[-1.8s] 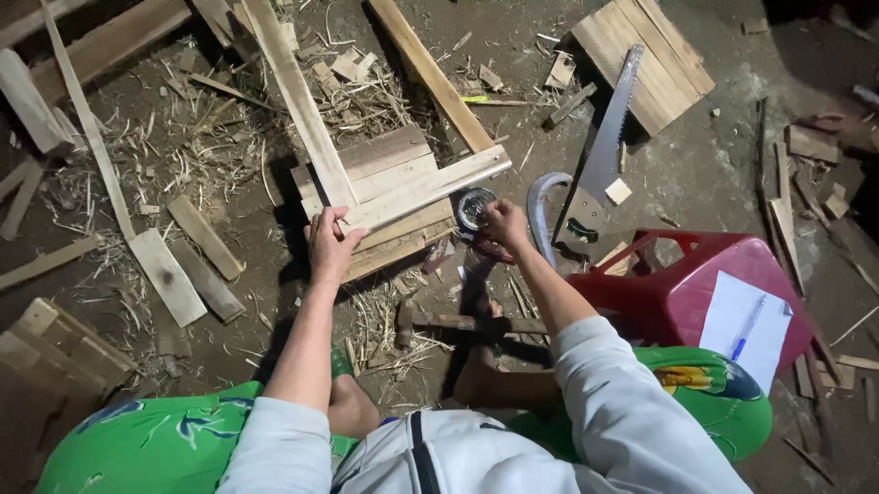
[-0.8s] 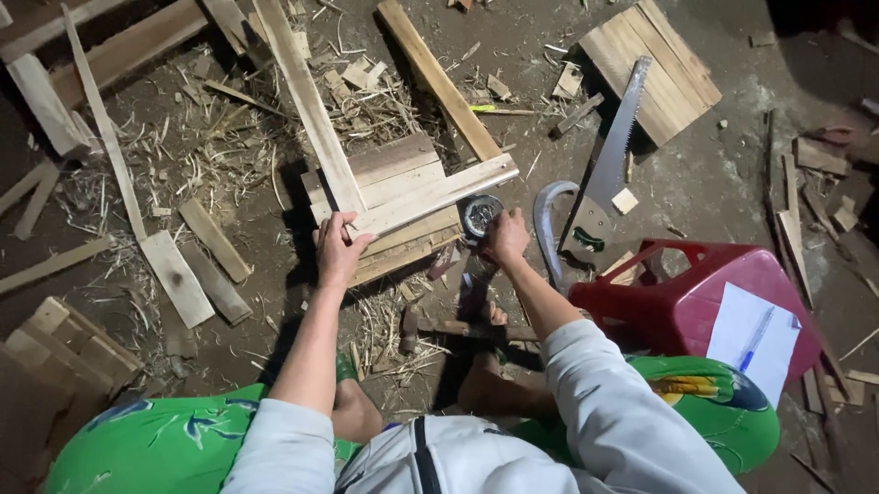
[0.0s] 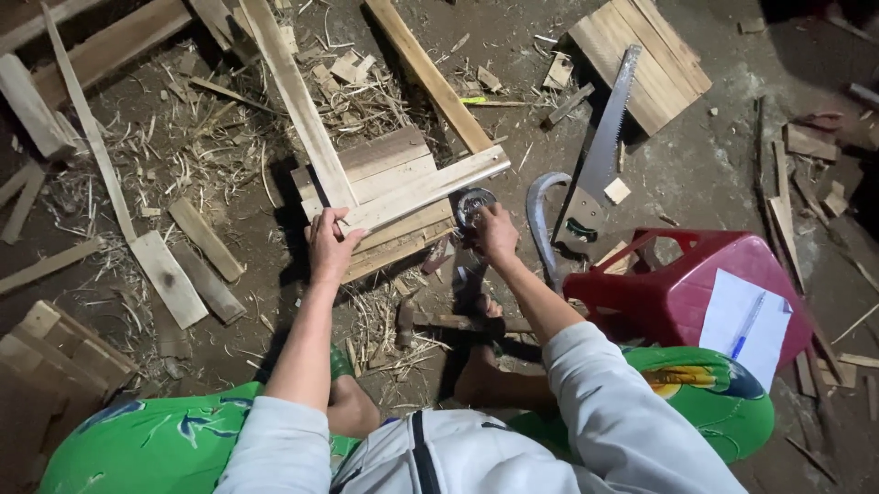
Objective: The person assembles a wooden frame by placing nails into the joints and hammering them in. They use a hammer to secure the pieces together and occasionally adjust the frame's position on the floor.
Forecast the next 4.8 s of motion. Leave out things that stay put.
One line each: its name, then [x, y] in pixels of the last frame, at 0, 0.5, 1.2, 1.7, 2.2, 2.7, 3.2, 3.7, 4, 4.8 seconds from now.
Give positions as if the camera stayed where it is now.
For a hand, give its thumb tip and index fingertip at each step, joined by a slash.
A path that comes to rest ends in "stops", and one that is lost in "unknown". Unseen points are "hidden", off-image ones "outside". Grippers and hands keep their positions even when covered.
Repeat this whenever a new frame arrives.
small metal nail: hidden hidden [461, 185] [418, 207] [365, 214] [351, 212] hidden hidden hidden hidden
left hand: [368, 233]/[347, 214] [370, 235]/[348, 215] [370, 233]/[348, 213] [369, 232]/[348, 212] [364, 225]/[347, 208] [364, 226]/[348, 210] [365, 222]/[351, 208] [332, 202]/[340, 215] [334, 211]/[336, 219] [329, 214]/[331, 219]
right hand: [477, 225]/[476, 216] [471, 220]/[473, 214] [464, 185]/[462, 179] [416, 205]/[417, 193] [370, 212]/[370, 205] [356, 207]/[362, 207] [344, 209]/[356, 207] [348, 210]/[355, 209] [349, 205]/[345, 200] [349, 215]/[346, 215]

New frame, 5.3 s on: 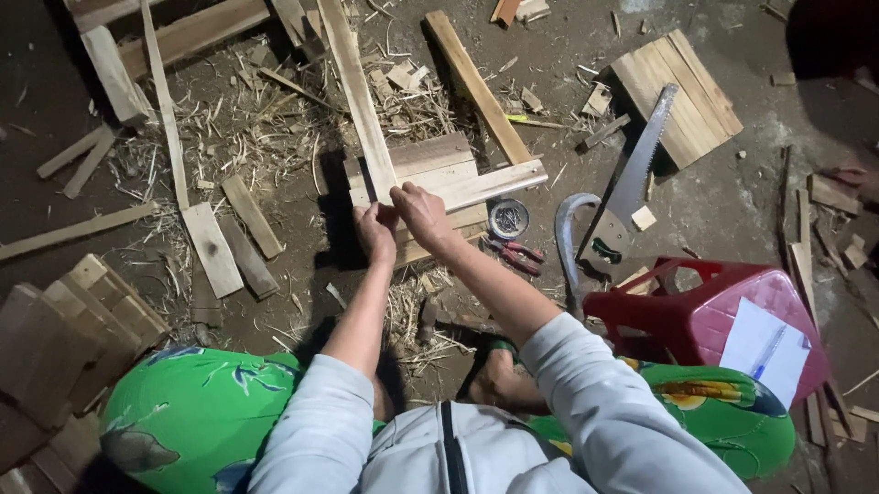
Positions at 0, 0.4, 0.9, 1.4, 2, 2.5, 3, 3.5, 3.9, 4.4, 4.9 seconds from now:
claw hammer with wooden handle: [466, 327] [466, 327] [472, 319] [480, 273] [429, 223] [423, 213] [421, 212] [424, 208] [427, 212] stops
left hand: [376, 200]/[377, 207] [372, 197]/[374, 208] [402, 212]/[392, 217] [401, 211]/[391, 216] [384, 208]/[380, 210] [403, 209]/[394, 215] [404, 206]/[395, 209] [404, 208]/[392, 214] [405, 209]/[394, 215] [386, 198]/[378, 204] [385, 196]/[385, 197]
right hand: [398, 216]/[398, 211] [386, 215]/[387, 215] [463, 329]/[469, 317] [474, 282]/[481, 262] [418, 241]/[431, 229] [414, 232]/[429, 223] [418, 230]/[432, 224] [416, 226]/[431, 215] [421, 230]/[436, 222] [425, 233]/[441, 227] [425, 235]/[442, 231]

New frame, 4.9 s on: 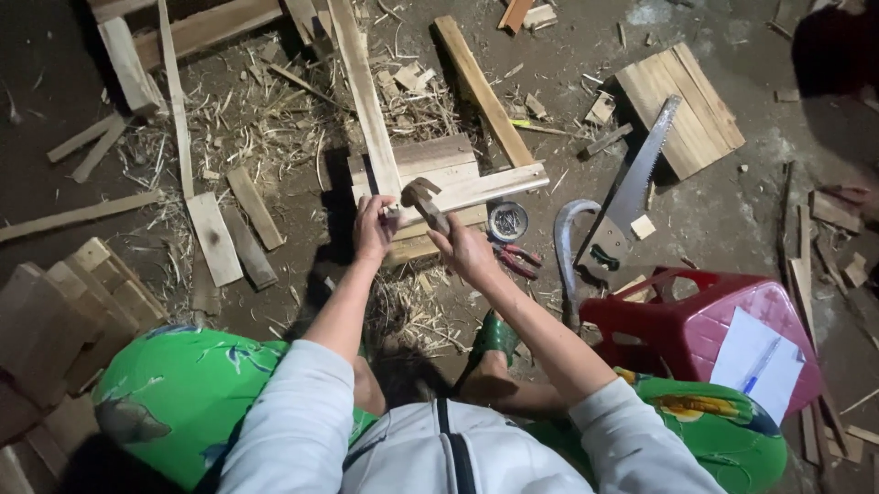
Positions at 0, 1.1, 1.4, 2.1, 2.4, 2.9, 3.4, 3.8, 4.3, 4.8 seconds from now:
left hand: [389, 195]/[388, 197] [414, 217]/[394, 199] [410, 219]/[393, 201] [392, 211]/[391, 204] [391, 210]/[391, 209] [403, 206]/[391, 207] stops

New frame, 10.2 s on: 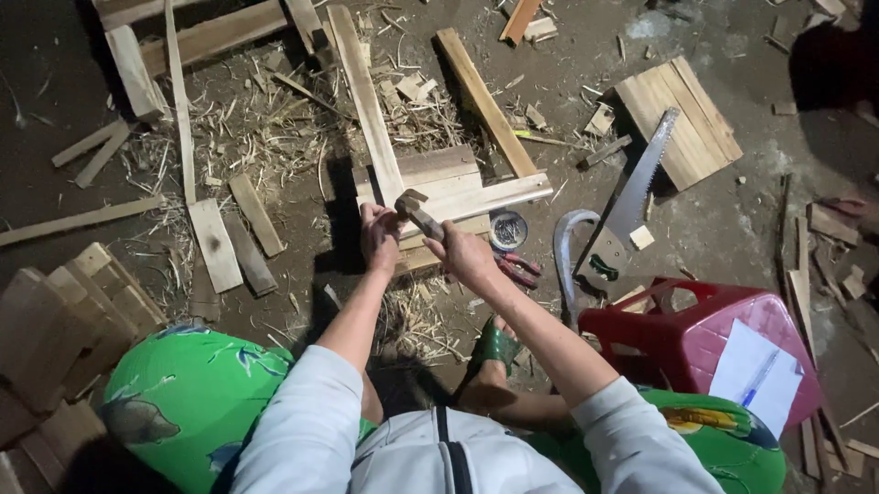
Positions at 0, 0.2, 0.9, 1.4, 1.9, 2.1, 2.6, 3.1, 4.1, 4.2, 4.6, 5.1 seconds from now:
claw hammer with wooden handle: [427, 224] [427, 226] [431, 220] [425, 206] [425, 197] [428, 215] [434, 198] [435, 222] [436, 225] [440, 213] [441, 214] [428, 223]
left hand: [409, 223]/[405, 227] [410, 230]/[406, 225] [417, 231]/[398, 212] [419, 235]/[401, 216] [420, 235]/[403, 214] [420, 235]/[403, 213] [420, 235]/[402, 214] [418, 233]/[400, 209] [416, 233]/[398, 210] [417, 234]/[400, 212] [391, 209]/[382, 216] [414, 234]/[401, 217]
right hand: [427, 242]/[444, 239] [425, 245]/[441, 240] [423, 241]/[442, 237] [419, 228]/[437, 221] [416, 221]/[438, 215] [418, 234]/[438, 223] [422, 222]/[442, 221] [425, 244]/[446, 238] [429, 247]/[444, 237] [430, 236]/[443, 225] [435, 233]/[449, 231] [423, 240]/[440, 233]

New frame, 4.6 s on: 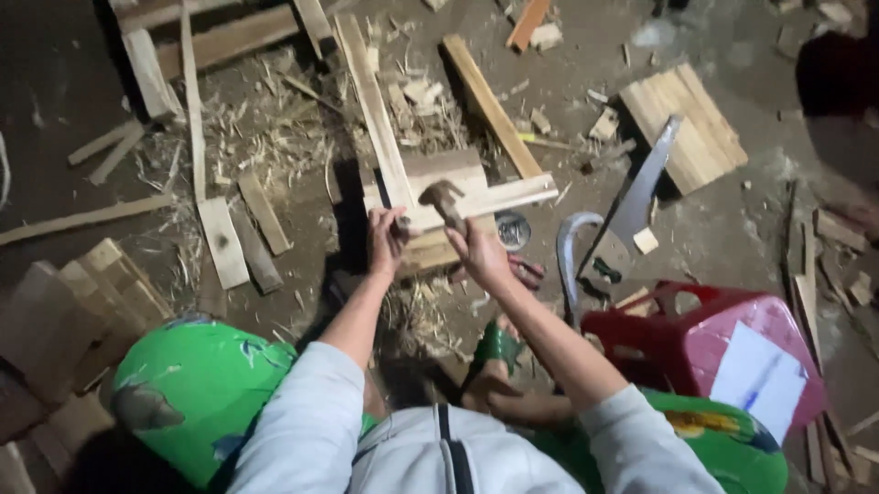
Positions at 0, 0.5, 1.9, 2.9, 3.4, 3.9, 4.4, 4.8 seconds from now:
claw hammer with wooden handle: [449, 214] [436, 222] [459, 239] [450, 229] [453, 222] [472, 222] [477, 326] [461, 340]
left hand: [400, 208]/[391, 216] [423, 234]/[411, 218] [430, 220]/[424, 216] [418, 229]/[413, 225] [404, 212]/[394, 203] [419, 215]/[390, 201] [416, 209]/[389, 199] [412, 212]/[389, 204]
right hand: [444, 233]/[457, 231] [431, 239]/[449, 233] [462, 237]/[470, 242] [435, 236]/[450, 238] [436, 235]/[452, 238] [464, 239]/[482, 232] [466, 336]/[467, 313] [463, 318]/[468, 307]

